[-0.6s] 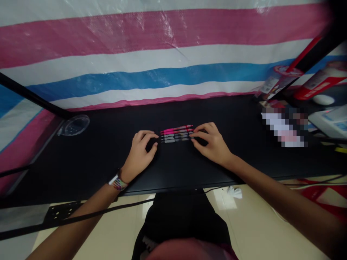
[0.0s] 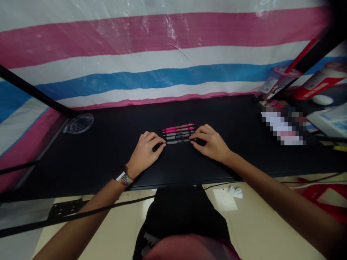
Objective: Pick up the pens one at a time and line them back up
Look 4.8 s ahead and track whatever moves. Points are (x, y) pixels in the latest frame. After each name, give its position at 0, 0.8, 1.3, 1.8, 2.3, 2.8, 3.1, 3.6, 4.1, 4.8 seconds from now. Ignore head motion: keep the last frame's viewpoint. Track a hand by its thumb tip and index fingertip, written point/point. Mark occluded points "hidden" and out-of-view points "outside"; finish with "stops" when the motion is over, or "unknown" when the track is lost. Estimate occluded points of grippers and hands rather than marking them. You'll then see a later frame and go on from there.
gray and black pen: (178, 142) (178, 116) (179, 109) (178, 112) (176, 111) (175, 111) (175, 110) (176, 106) (175, 110) (174, 113)
left hand: (165, 143)/(166, 144) (164, 118)/(165, 117) (168, 112)/(170, 112) (167, 115)/(169, 115) (166, 114)/(165, 112) (165, 112)/(163, 112) (164, 112)/(162, 113) (160, 110)/(160, 108) (163, 110)/(163, 113) (165, 112)/(164, 105)
right hand: (193, 140)/(189, 140) (189, 113)/(188, 111) (190, 106)/(189, 105) (189, 109)/(189, 108) (186, 108)/(186, 108) (186, 108)/(186, 108) (186, 108)/(186, 107) (192, 106)/(192, 104) (186, 110)/(186, 108) (185, 111)/(184, 109)

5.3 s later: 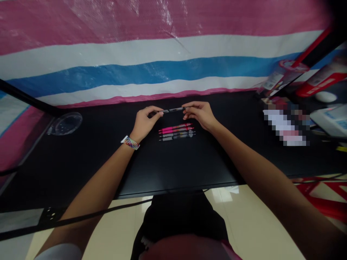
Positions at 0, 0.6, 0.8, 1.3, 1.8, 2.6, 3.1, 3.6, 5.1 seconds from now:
gray and black pen: (172, 110) (172, 108) (172, 107) (173, 107) (173, 107) (175, 118) (175, 122) stops
left hand: (164, 113)/(164, 112) (164, 110)/(163, 109) (164, 111)/(163, 108) (165, 111)/(164, 109) (165, 111)/(164, 109) (166, 121)/(166, 119) (165, 124)/(166, 124) (164, 123)/(167, 124) (168, 116)/(166, 124)
right hand: (184, 109)/(182, 107) (189, 104)/(183, 102) (190, 102)/(182, 101) (190, 99)/(184, 101) (190, 100)/(186, 99) (185, 119)/(182, 118) (187, 121)/(183, 122) (188, 123)/(184, 124) (175, 135)/(175, 134)

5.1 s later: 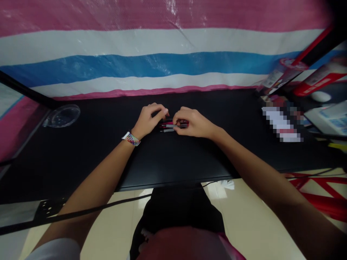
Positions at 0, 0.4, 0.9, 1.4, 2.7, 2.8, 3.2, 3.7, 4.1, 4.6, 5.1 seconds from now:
gray and black pen: (175, 130) (178, 110) (175, 105) (177, 106) (173, 104) (172, 103) (173, 103) (174, 101) (175, 101) (173, 105) (173, 105)
left hand: (170, 110)/(168, 119) (167, 107)/(164, 111) (163, 106)/(161, 105) (164, 109)/(166, 106) (160, 103)/(159, 103) (162, 106)/(158, 98) (160, 105)/(157, 104) (157, 103)/(157, 101) (157, 103)/(158, 101) (162, 107)/(159, 106) (159, 103)/(162, 102)
right hand: (176, 129)/(176, 129) (183, 105)/(184, 110) (186, 103)/(188, 105) (185, 105)/(189, 105) (186, 103)/(188, 103) (186, 103)/(188, 102) (187, 102)/(188, 102) (191, 102)/(193, 99) (191, 102)/(193, 99) (186, 106)/(188, 104) (186, 106)/(187, 104)

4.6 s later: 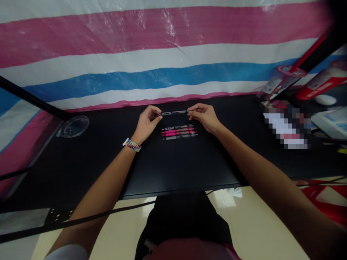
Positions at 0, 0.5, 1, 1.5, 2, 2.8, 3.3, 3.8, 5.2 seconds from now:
gray and black pen: (175, 113) (174, 113) (175, 113) (174, 109) (176, 110) (175, 110) (174, 113) (175, 111) (178, 125)
left hand: (164, 115)/(161, 114) (161, 112)/(164, 110) (164, 116)/(165, 113) (164, 113)/(164, 110) (166, 115)/(166, 112) (165, 116)/(166, 112) (164, 112)/(164, 122) (167, 115)/(167, 115) (171, 123)/(171, 125)
right hand: (187, 114)/(189, 111) (187, 114)/(188, 111) (188, 113)/(189, 111) (195, 105)/(186, 104) (193, 109)/(190, 106) (192, 105)/(188, 105) (186, 110)/(186, 108) (193, 106)/(184, 106) (186, 123)/(186, 123)

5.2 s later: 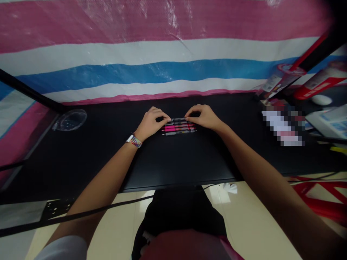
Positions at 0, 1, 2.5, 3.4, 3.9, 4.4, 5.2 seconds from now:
gray and black pen: (179, 133) (179, 133) (177, 108) (174, 109) (174, 108) (173, 107) (177, 103)
left hand: (170, 118)/(170, 121) (170, 117)/(171, 119) (167, 110)/(166, 112) (162, 104)/(162, 119) (164, 107)/(162, 108) (159, 102)/(157, 116) (160, 107)/(160, 104)
right hand: (186, 119)/(185, 119) (181, 121)/(181, 126) (188, 106)/(187, 107) (187, 106)/(186, 106) (187, 107)/(186, 105) (188, 106)/(188, 103) (193, 103)/(194, 101)

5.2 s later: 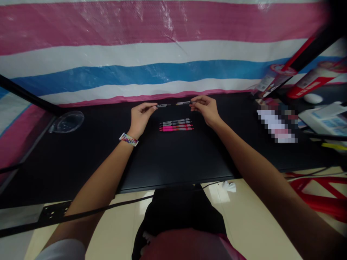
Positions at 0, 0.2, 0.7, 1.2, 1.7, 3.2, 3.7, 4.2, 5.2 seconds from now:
gray and black pen: (174, 104) (173, 108) (172, 108) (173, 108) (173, 105) (173, 105) (175, 113) (175, 118) (169, 119)
left hand: (157, 108)/(158, 105) (160, 107)/(160, 115) (165, 114)/(160, 101) (161, 108)/(162, 113) (163, 110)/(163, 108) (164, 109)/(163, 108) (165, 115)/(166, 114) (165, 119)/(167, 119) (159, 116)/(165, 116)
right hand: (190, 103)/(191, 102) (185, 108)/(186, 105) (185, 107)/(186, 105) (184, 108)/(186, 105) (192, 101)/(183, 101) (191, 99)/(188, 100) (186, 114)/(184, 113) (187, 117)/(184, 118) (173, 131)/(177, 134)

